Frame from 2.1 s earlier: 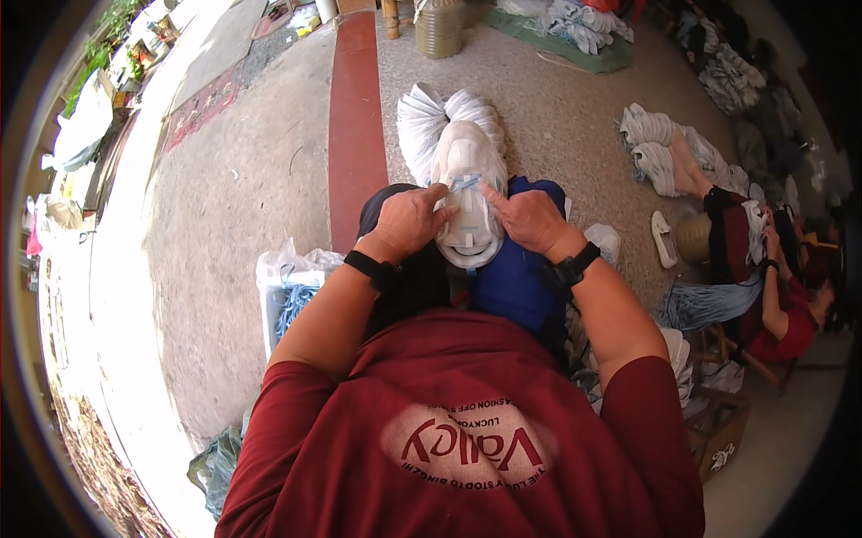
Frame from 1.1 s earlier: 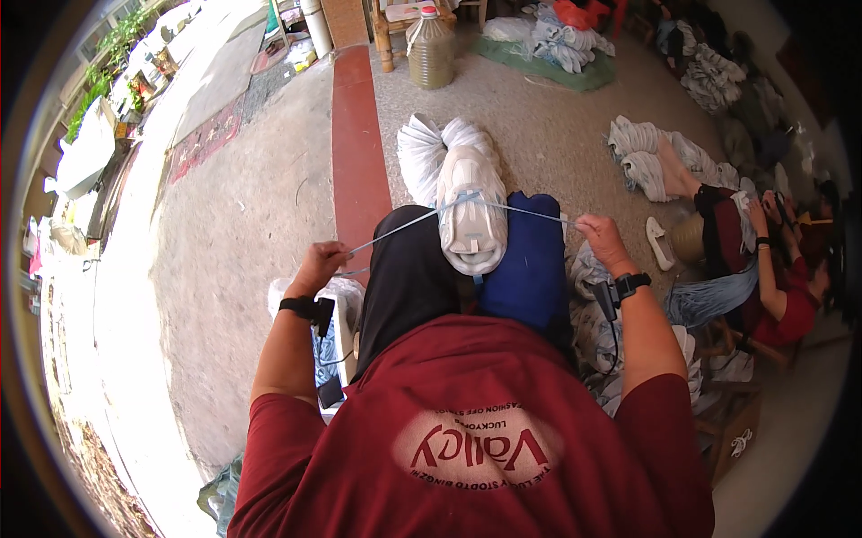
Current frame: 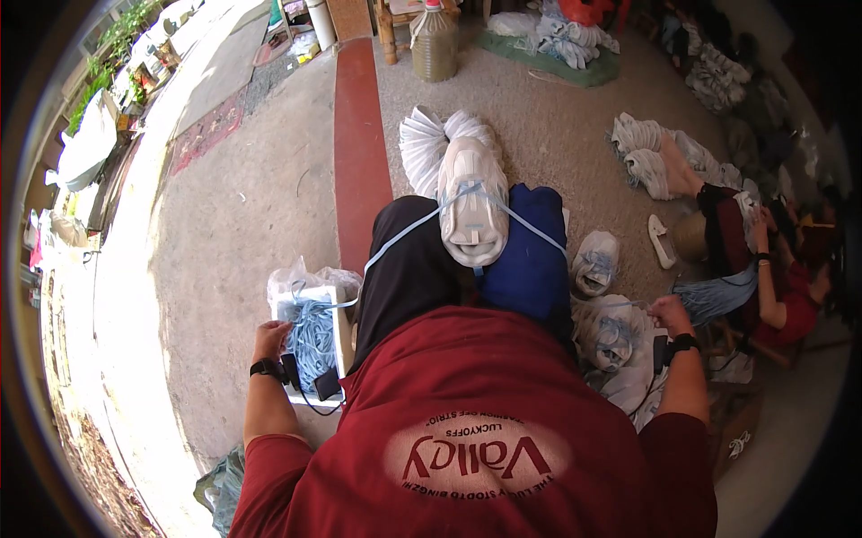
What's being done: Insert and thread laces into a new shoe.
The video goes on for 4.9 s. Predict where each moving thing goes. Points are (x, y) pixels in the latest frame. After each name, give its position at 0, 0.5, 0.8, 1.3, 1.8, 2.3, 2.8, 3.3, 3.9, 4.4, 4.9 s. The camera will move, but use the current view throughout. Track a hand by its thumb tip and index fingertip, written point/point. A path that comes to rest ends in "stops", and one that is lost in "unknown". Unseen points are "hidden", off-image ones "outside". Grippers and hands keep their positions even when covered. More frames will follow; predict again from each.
light blue shoelace: (470, 190) (474, 189) (475, 188) (472, 188) (476, 189) (470, 189) (461, 190) (489, 178) (498, 178) (474, 191) (479, 191)
left hand: (290, 322)/(287, 328) (447, 210)/(442, 213) (448, 202)/(443, 208) (448, 194)/(442, 200) (456, 190)/(454, 195) (464, 198)/(455, 197) (456, 199)/(456, 199) (467, 193)/(472, 189) (478, 196)/(474, 197) (413, 221)/(408, 223) (254, 352)/(254, 351)
right hand: (648, 310)/(652, 313) (510, 207)/(508, 208) (495, 186)/(502, 190) (491, 177)/(497, 184) (494, 192)/(493, 189) (470, 200)/(470, 198) (464, 194)/(466, 194) (515, 221)/(519, 226) (487, 204)/(487, 196) (492, 207)/(504, 204) (672, 300)/(677, 300)

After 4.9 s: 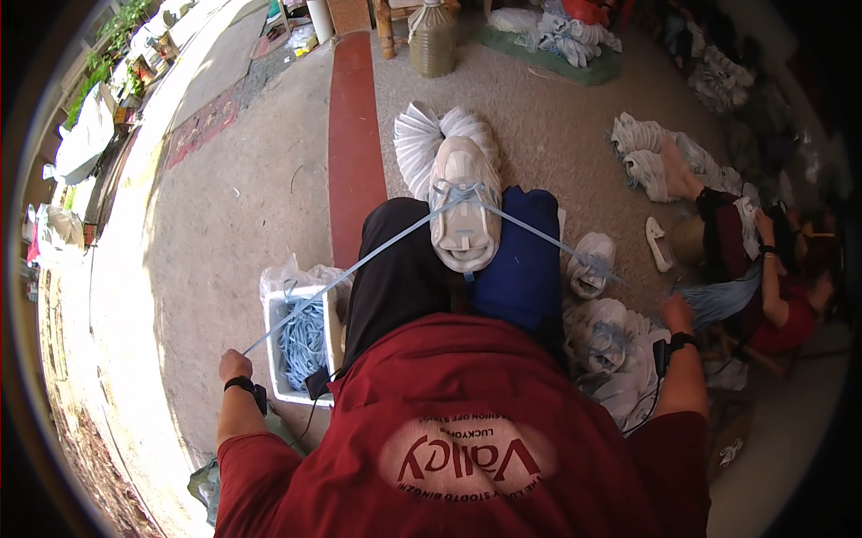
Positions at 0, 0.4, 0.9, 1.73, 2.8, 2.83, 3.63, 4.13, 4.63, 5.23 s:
left hand: (238, 359)/(237, 359) (385, 213)/(381, 204) (442, 190)/(438, 189) (442, 194)/(436, 205) (439, 207)/(430, 207) (430, 211)/(423, 212) (438, 238)/(430, 201) (448, 236)/(455, 193) (429, 202)/(427, 197) (362, 241)/(365, 239)
right hand: (656, 301)/(661, 300) (510, 196)/(509, 185) (472, 189)/(472, 191) (475, 194)/(484, 202) (563, 236)/(571, 232) (563, 235)/(571, 231) (472, 222)/(470, 189) (488, 208)/(469, 191) (481, 206)/(480, 195) (524, 215)/(532, 219)

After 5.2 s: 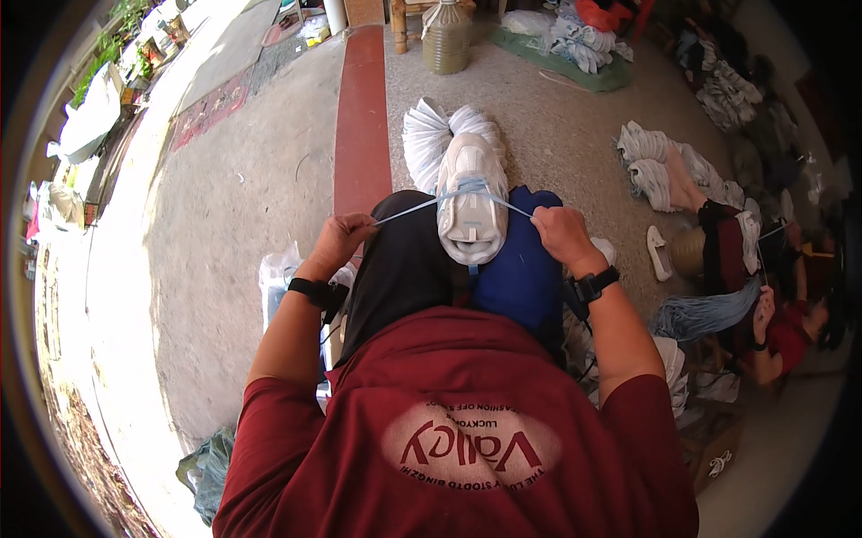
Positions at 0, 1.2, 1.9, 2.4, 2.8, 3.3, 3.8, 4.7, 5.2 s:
left hand: (372, 229)/(375, 227) (354, 237)/(355, 237) (231, 322)/(232, 323) (249, 334)/(244, 340) (393, 242)/(389, 245) (447, 204)/(439, 206) (444, 204)/(438, 205) (446, 194)/(445, 198) (455, 195)/(447, 198)
right hand: (535, 215)/(543, 220) (497, 203)/(499, 210) (669, 302)/(670, 308) (697, 356)/(699, 361) (544, 264)/(552, 266) (500, 189)/(509, 195) (490, 189)/(500, 193) (493, 195)/(493, 196) (473, 197)/(466, 193)

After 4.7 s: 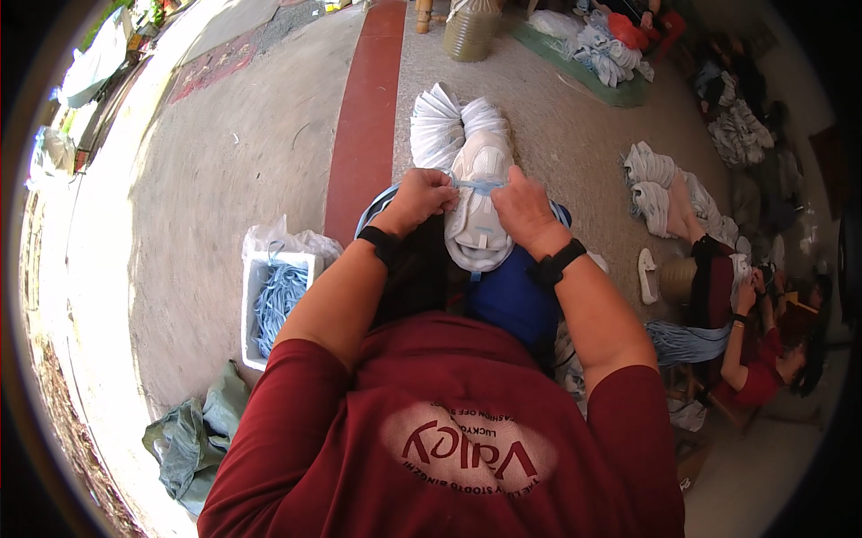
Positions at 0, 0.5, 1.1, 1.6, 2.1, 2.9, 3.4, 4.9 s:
light blue shoelace: (480, 186) (479, 183) (460, 180) (509, 193) (482, 191) stops
left hand: (457, 190)/(455, 195) (465, 193)/(456, 194) (460, 198)/(455, 200) (493, 205)/(483, 200) (253, 213)/(253, 211) (458, 185)/(454, 176) (464, 176)/(464, 179) (411, 200)/(407, 195)
right hand: (506, 200)/(505, 201) (485, 198)/(477, 193) (473, 196)/(473, 196) (539, 220)/(536, 228) (683, 294)/(681, 299) (503, 197)/(507, 191) (506, 196)/(510, 194) (594, 246)/(594, 249)

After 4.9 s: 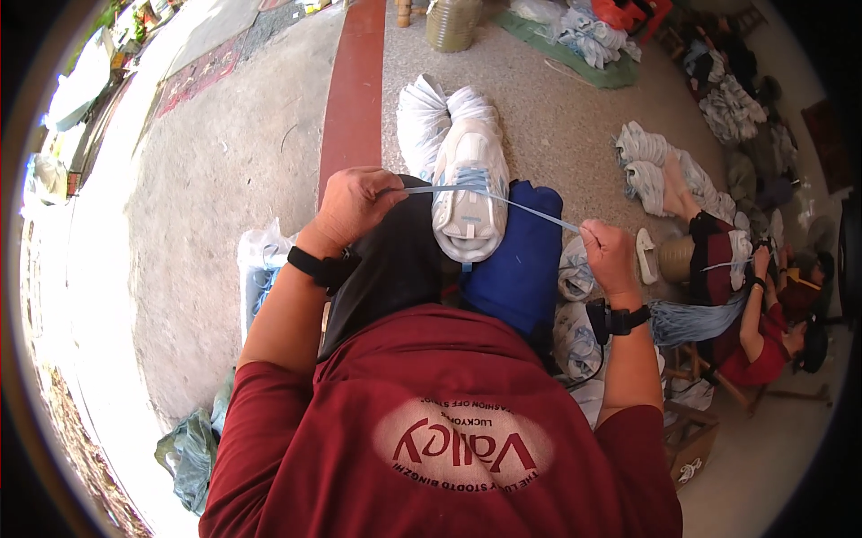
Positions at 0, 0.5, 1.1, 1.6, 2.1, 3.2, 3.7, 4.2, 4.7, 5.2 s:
left hand: (398, 192)/(393, 188) (284, 217)/(283, 219) (222, 286)/(219, 290) (403, 208)/(400, 215) (446, 190)/(440, 193) (445, 179)/(443, 176) (449, 182)/(445, 179) (454, 195)/(449, 194) (457, 196)/(460, 181) (459, 200)/(454, 200)
right hand: (588, 229)/(588, 231) (650, 260)/(651, 260) (685, 329)/(686, 333) (520, 235)/(525, 240) (496, 185)/(504, 189) (494, 199)/(497, 199) (467, 197)/(462, 189) (462, 191)/(460, 189) (511, 221)/(514, 221) (485, 200)/(485, 194)

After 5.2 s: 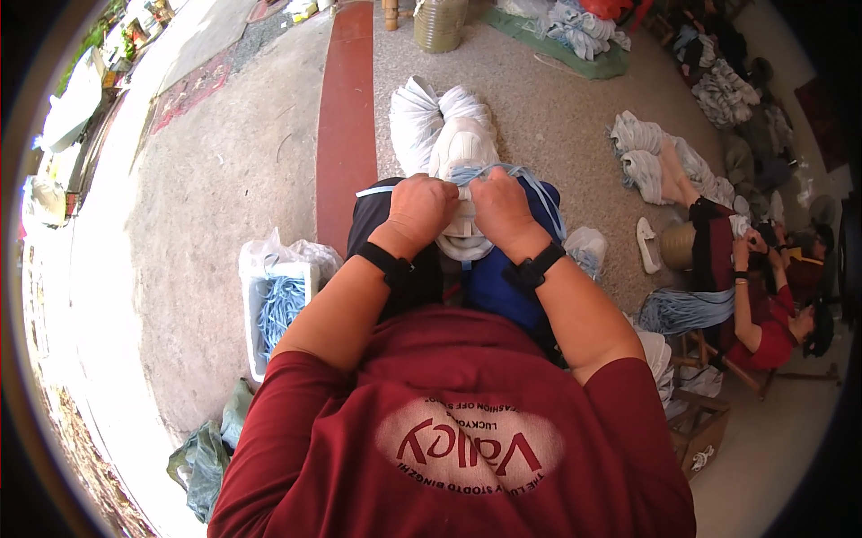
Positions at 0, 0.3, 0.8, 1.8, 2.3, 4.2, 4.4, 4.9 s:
left hand: (454, 200)/(448, 201) (451, 199)/(446, 199) (455, 191)/(450, 195) (454, 194)/(450, 195) (466, 203)/(466, 199) (453, 263)/(452, 266) (458, 252)/(452, 250) (455, 195)/(452, 196)
right hand: (480, 199)/(479, 193) (484, 199)/(478, 199) (511, 187)/(505, 180) (502, 197)/(501, 190) (508, 193)/(510, 190) (478, 204)/(482, 201) stops

